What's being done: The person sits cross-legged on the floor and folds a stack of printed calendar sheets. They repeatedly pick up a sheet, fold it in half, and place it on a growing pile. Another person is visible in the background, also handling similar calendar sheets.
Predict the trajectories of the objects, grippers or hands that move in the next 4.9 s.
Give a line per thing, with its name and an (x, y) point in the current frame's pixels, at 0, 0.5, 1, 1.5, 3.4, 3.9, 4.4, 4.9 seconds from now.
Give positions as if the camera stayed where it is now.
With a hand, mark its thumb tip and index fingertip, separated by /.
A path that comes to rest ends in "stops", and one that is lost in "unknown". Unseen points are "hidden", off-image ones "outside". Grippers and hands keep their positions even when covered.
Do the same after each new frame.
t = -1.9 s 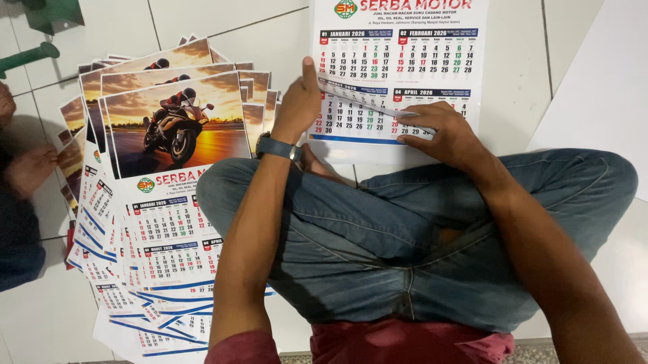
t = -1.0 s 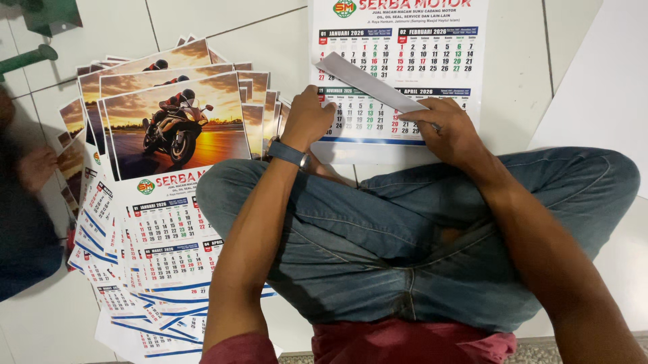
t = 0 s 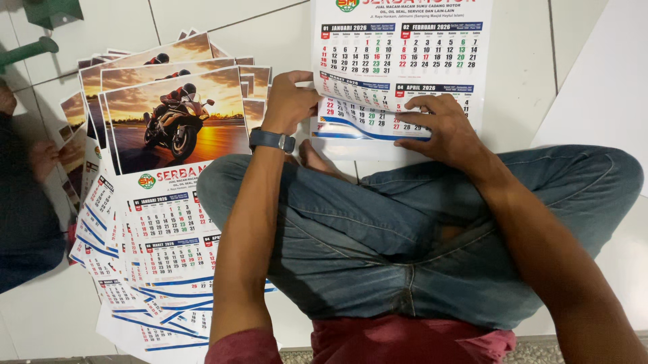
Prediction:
motorcycle calendar sheet set: (400, 42) (400, 41) (402, 41) (432, 43) hidden (362, 61) (150, 7) (171, 197)
left hand: (323, 95)/(313, 76) (337, 81)/(324, 80) (352, 70)/(341, 68) (358, 95)/(352, 66) (364, 95)/(358, 76) (294, 93)/(294, 73) (77, 14)/outside (105, 226)/(100, 214)
right hand: (400, 141)/(398, 117) (399, 137)/(400, 112) (398, 119)/(399, 108) (455, 83)/(453, 88) unknown

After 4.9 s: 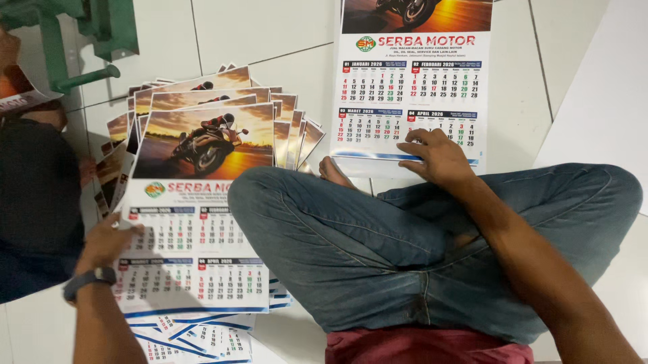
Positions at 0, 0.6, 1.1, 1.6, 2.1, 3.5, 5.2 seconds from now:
left hand: (140, 228)/(136, 217) (254, 133)/(240, 104) (336, 95)/(337, 104) (344, 117)/(332, 94) (338, 107)/(344, 109) (343, 93)/(329, 90) unknown
right hand: (404, 165)/(400, 146) (409, 152)/(403, 144) (410, 144)/(413, 139) (420, 136)/(419, 132) (425, 126)/(429, 127) (421, 125)/(418, 106) (419, 128)/(418, 126)

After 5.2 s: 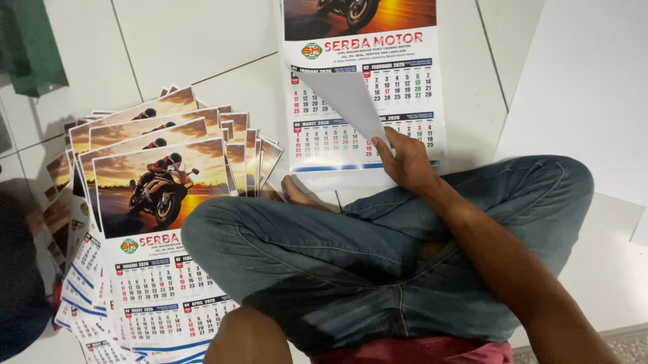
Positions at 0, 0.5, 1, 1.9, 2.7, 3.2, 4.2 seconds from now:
motorcycle calendar sheet set: (362, 61) (376, 58) (417, 31) outside outside outside (160, 71)
right hand: (376, 141)/(375, 137) (420, 114)/(412, 114) (470, 85)/(462, 78) outside outside (588, 26)/(565, 13) (393, 179)/(389, 158)

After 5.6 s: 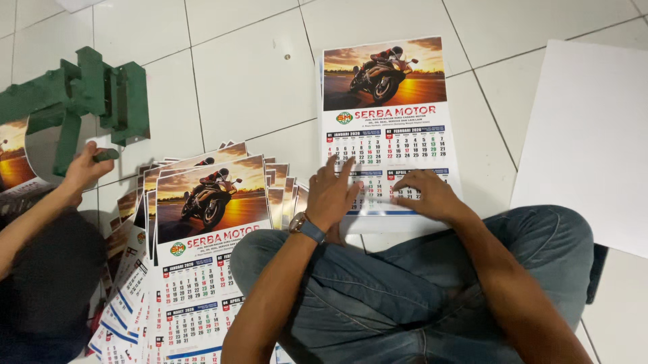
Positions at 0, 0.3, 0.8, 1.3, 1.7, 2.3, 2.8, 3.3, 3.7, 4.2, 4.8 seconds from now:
motorcycle calendar sheet set: (387, 123) (385, 120) (402, 114) (385, 118) stops
left hand: (358, 184)/(351, 159) (328, 159)/(314, 147) (353, 187)/(324, 162) (334, 178)/(316, 158) (333, 180)/(317, 169) (329, 163)/(328, 169) (336, 162)/(331, 162) (335, 153)/(324, 160) (334, 158)/(337, 161) (337, 179)/(316, 168) (325, 172)/(323, 163)
right hand: (395, 201)/(396, 191) (435, 156)/(429, 157) (459, 160)/(437, 155) (429, 170)/(415, 166) (424, 170)/(410, 167) (417, 180)/(401, 181) (382, 196)/(379, 187) (390, 184)/(390, 183) (381, 199)/(380, 186) (384, 191)/(379, 176) (387, 188)/(380, 177)

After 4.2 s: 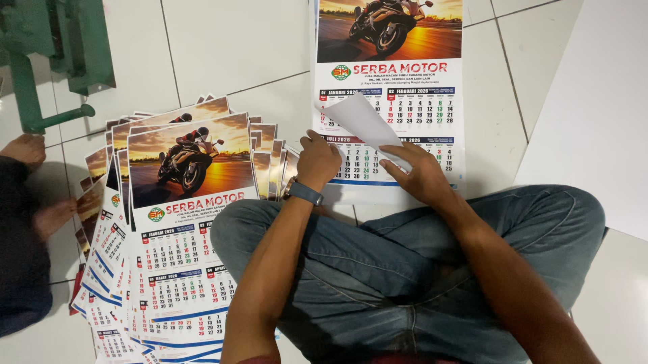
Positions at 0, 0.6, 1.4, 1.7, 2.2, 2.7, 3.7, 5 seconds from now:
motorcycle calendar sheet set: (388, 79) (386, 82) (388, 85) (386, 84) (397, 85) (385, 88) (382, 87) (389, 94)
left hand: (331, 147)/(309, 133) (318, 139)/(316, 129) (347, 124)/(332, 123) (327, 122)/(319, 122) (327, 134)/(319, 125) (336, 112)/(343, 121) (346, 139)/(344, 131) (334, 119)/(329, 118)
right hand: (383, 163)/(379, 147) (387, 161)/(380, 148) (375, 177)/(376, 152) (409, 140)/(403, 141) (417, 134)/(422, 134) (386, 168)/(399, 128) (402, 152)/(394, 139) (413, 168)/(393, 149)

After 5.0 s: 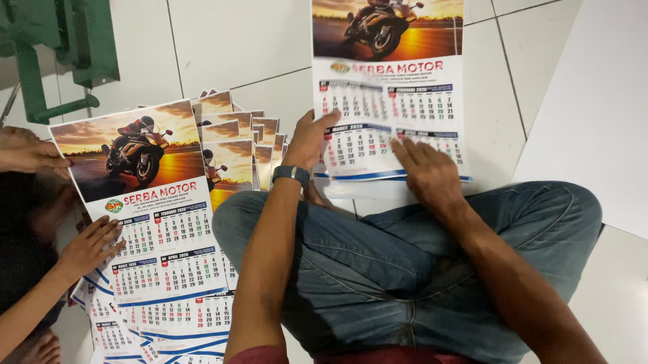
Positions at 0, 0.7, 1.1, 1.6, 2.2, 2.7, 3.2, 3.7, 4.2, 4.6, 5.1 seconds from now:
motorcycle calendar sheet set: (389, 77) (293, 51) (181, 139) (189, 193) (149, 191) (149, 191) (149, 191) (149, 191) hidden hidden hidden
left hand: (335, 112)/(329, 112) (245, 93)/(242, 76) (141, 186)/(129, 177) (165, 227)/(131, 216) (320, 125)/(313, 113) (324, 143)/(309, 126) (320, 136)/(306, 124) (325, 133)/(310, 118) (327, 125)/(323, 123) (323, 112)/(314, 114) (332, 105)/(323, 118)
right hand: (412, 160)/(393, 142) (380, 181)/(373, 152) (379, 182)/(372, 152) (378, 183)/(371, 153) (377, 175)/(375, 157) (403, 150)/(389, 144) (394, 156)/(379, 149) (375, 175)/(373, 161) (373, 177)/(375, 163) (382, 159)/(382, 160) (386, 157)/(388, 153)

